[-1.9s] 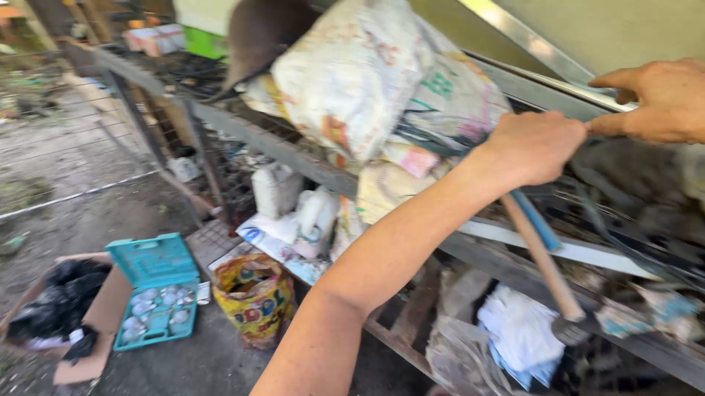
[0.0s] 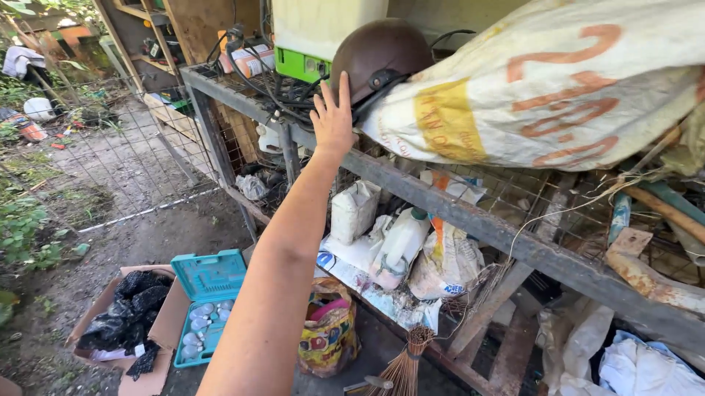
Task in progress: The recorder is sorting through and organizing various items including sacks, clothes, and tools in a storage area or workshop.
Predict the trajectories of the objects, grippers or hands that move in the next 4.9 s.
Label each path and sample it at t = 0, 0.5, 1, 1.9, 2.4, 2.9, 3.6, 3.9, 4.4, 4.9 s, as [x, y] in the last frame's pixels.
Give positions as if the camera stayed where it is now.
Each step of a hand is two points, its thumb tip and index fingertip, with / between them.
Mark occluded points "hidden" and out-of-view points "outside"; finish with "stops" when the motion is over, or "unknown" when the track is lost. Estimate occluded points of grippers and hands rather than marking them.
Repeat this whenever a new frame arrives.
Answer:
large white printed sack stuffed with bags: hidden hidden [616, 117] [545, 106] [542, 104] [555, 133] [527, 127] [524, 126] [520, 126] [526, 135]
brown helmet: [381, 64] [377, 77] stops
wooden stick: [670, 211] [670, 211] [670, 211] [670, 211] outside outside outside stops
short blue pipe: [619, 218] [619, 218] [619, 218] [619, 218] [619, 218] [619, 218] [619, 218] [619, 218] [659, 241] [694, 253]
left hand: [346, 132]/[343, 76] [333, 127]/[324, 91] [593, 143]/[581, 67] [637, 22]/[617, 19] outside [624, 51]/outside [548, 45]/[519, 8] [565, 45]/[517, 5] [579, 46]/[539, 2] [594, 54]/[557, 41]

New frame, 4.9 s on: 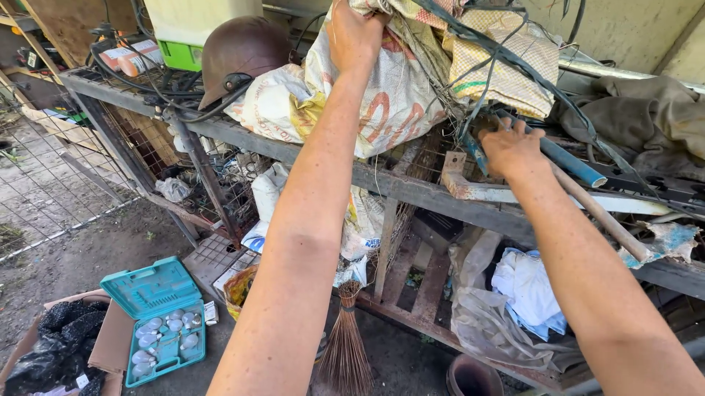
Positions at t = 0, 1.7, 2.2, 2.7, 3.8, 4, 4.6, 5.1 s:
large white printed sack stuffed with bags: [363, 88] hidden hidden [374, 82] [382, 82] [381, 80] [379, 83] [393, 87]
wooden stick: [578, 192] [578, 192] [578, 192] [578, 192] [558, 171] [631, 155] [656, 162] [656, 162]
short blue pipe: [475, 152] [516, 149] stops
right hand: [500, 162]/[485, 143] [500, 177]/[485, 159] [476, 114]/[476, 129] [541, 120]/[542, 137] [574, 199]/[562, 163] [625, 172]/[605, 139] [585, 161]/[565, 144] [542, 166]/[530, 155]

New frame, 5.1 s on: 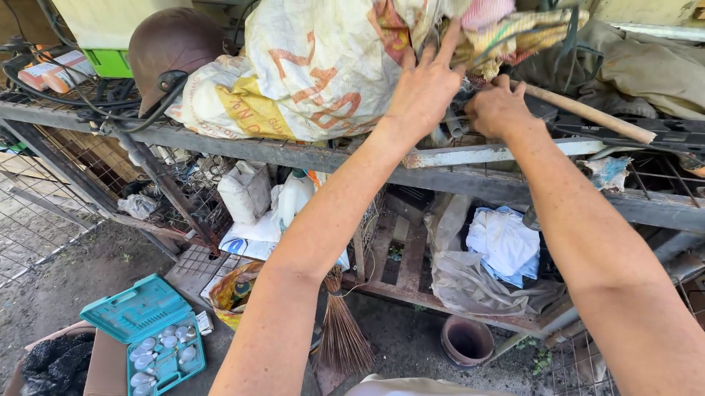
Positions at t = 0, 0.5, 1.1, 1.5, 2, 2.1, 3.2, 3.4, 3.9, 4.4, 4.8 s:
large white printed sack stuffed with bags: [314, 68] [327, 76] [338, 73] [335, 77] [321, 80] [321, 80] [322, 78] [319, 79] [320, 77] [332, 82] [316, 73]
wooden stick: [573, 107] [570, 108] [613, 102] [606, 109] [547, 86] [548, 87] hidden hidden [528, 85] [550, 87] [571, 90]
black perforated metal bracket: [611, 130] [611, 130] [611, 130] [611, 130] [596, 124] [597, 125] [583, 94] [587, 98] [602, 133] [620, 144] [624, 157]
tangled white string: hidden hidden hidden [513, 122] [521, 81] [522, 83] [519, 78] [518, 80] [535, 71] [513, 119] [542, 76]
gray-olive cloth: [628, 68] [628, 68] [628, 68] [628, 68] [628, 68] [628, 68] [628, 68] [628, 68] [628, 68] [628, 68] [689, 92]
left hand: [439, 85]/[454, 72] [512, 98]/[490, 92] [494, 128]/[491, 119] [511, 83]/[513, 96] [504, 61]/[507, 68] [505, 43]/[509, 48] [500, 65]/[493, 63] [495, 68]/[492, 65] [516, 42]/[510, 49] [560, 103]/[535, 104] [528, 34]/[530, 57]
right hand: [478, 124]/[466, 115] [525, 131]/[530, 93] [560, 99]/[578, 85] [549, 105]/[569, 92] [562, 93]/[588, 83] [565, 91]/[591, 82] [585, 110]/[586, 43] [591, 115]/[591, 48] [581, 146]/[607, 91] [576, 107]/[590, 111] [594, 91]/[607, 89]

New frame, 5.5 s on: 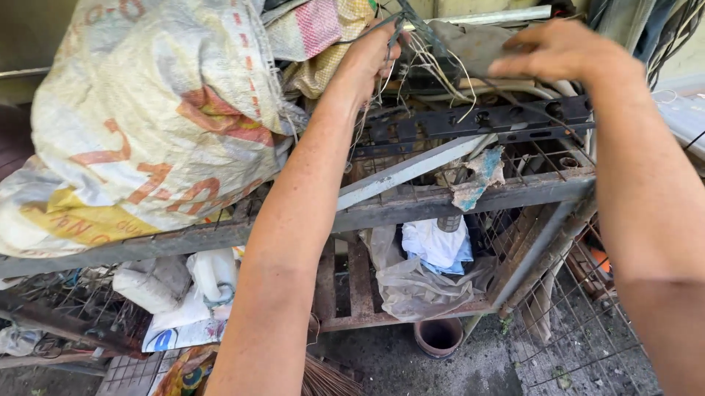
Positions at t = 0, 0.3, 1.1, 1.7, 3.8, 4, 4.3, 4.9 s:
large white printed sack stuffed with bags: [154, 126] [171, 126] [171, 126] [171, 126] hidden hidden hidden [158, 157]
wooden stick: [479, 84] [479, 84] [487, 82] [491, 65] [355, 159] stops
tangled white string: [441, 75] [481, 129] [481, 129] [481, 129] hidden [400, 87] [388, 92] [430, 89]
gray-olive cloth: [496, 49] [510, 59] [498, 45] [510, 43] hidden [413, 96] stops
left hand: [400, 23]/[405, 40] [456, 80]/[458, 41] [464, 92]/[459, 90] [487, 83]/[466, 78] unknown
right hand: [504, 87]/[517, 43] [533, 96]/[528, 60] [498, 97]/[526, 67] [506, 84]/[515, 53] unknown

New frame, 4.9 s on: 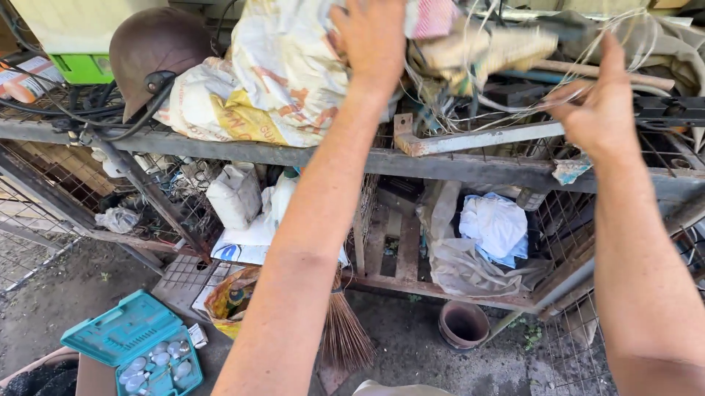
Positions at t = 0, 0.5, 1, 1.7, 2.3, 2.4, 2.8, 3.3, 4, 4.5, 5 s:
large white printed sack stuffed with bags: [292, 75] [303, 74] [297, 67] [289, 65] [310, 77] stops
black perforated metal bracket: [661, 111] [661, 111] [661, 111] [661, 111] [661, 111] [661, 111] [661, 111] [661, 111] [661, 111] [661, 111] [617, 105]
tangled white string: [589, 66] [544, 75] [545, 106] [577, 70] [589, 84] [600, 88] [609, 130] [621, 95] [630, 121] [637, 123] [547, 159]
left hand: [385, 8]/outside [415, 44]/[423, 8] [477, 111]/[521, 96] [458, 51]/[476, 19] [485, 97]/[501, 84] [523, 96]/[539, 86] [545, 54]/[541, 62] [557, 97]/[570, 93] [474, 155]/[486, 126] [505, 139]/[513, 126] [489, 143]/[471, 131]
right hand: [553, 104]/[608, 33] [536, 118]/[538, 97] [548, 113]/[559, 84] [621, 90]/[622, 89] [641, 63]/[651, 70] [639, 71]/[650, 80] [569, 142]/[577, 153] [514, 160]/[567, 128] outside [529, 167]/[568, 96] [555, 124]/[578, 103]

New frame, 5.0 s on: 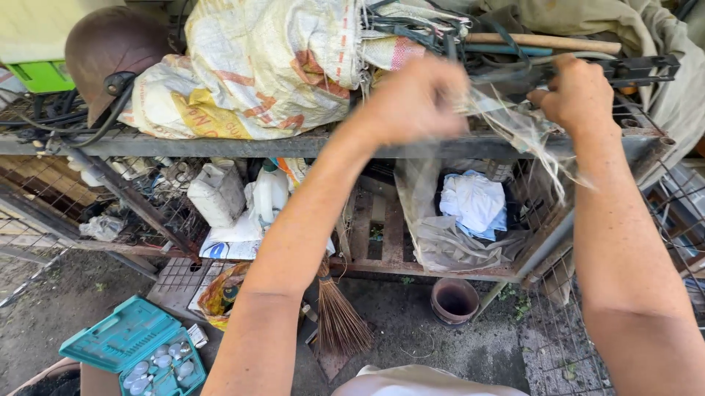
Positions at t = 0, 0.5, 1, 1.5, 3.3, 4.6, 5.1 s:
large white printed sack stuffed with bags: [264, 68] [228, 66] [202, 57] hidden [229, 48] [225, 69] [166, 132]
brown helmet: [116, 51] [116, 51] [116, 51] [116, 51] [116, 32] [147, 17] [291, 117]
black perforated metal bracket: [589, 73] [539, 68] hidden hidden hidden hidden hidden
left hand: [462, 115]/[445, 105] [313, 13]/outside [297, 44]/outside unknown
right hand: [531, 96]/[552, 73] [386, 97]/[428, 13] [307, 33]/outside [376, 7]/outside [304, 24]/[322, 13] [295, 38]/[332, 15] [385, 76]/[374, 79]

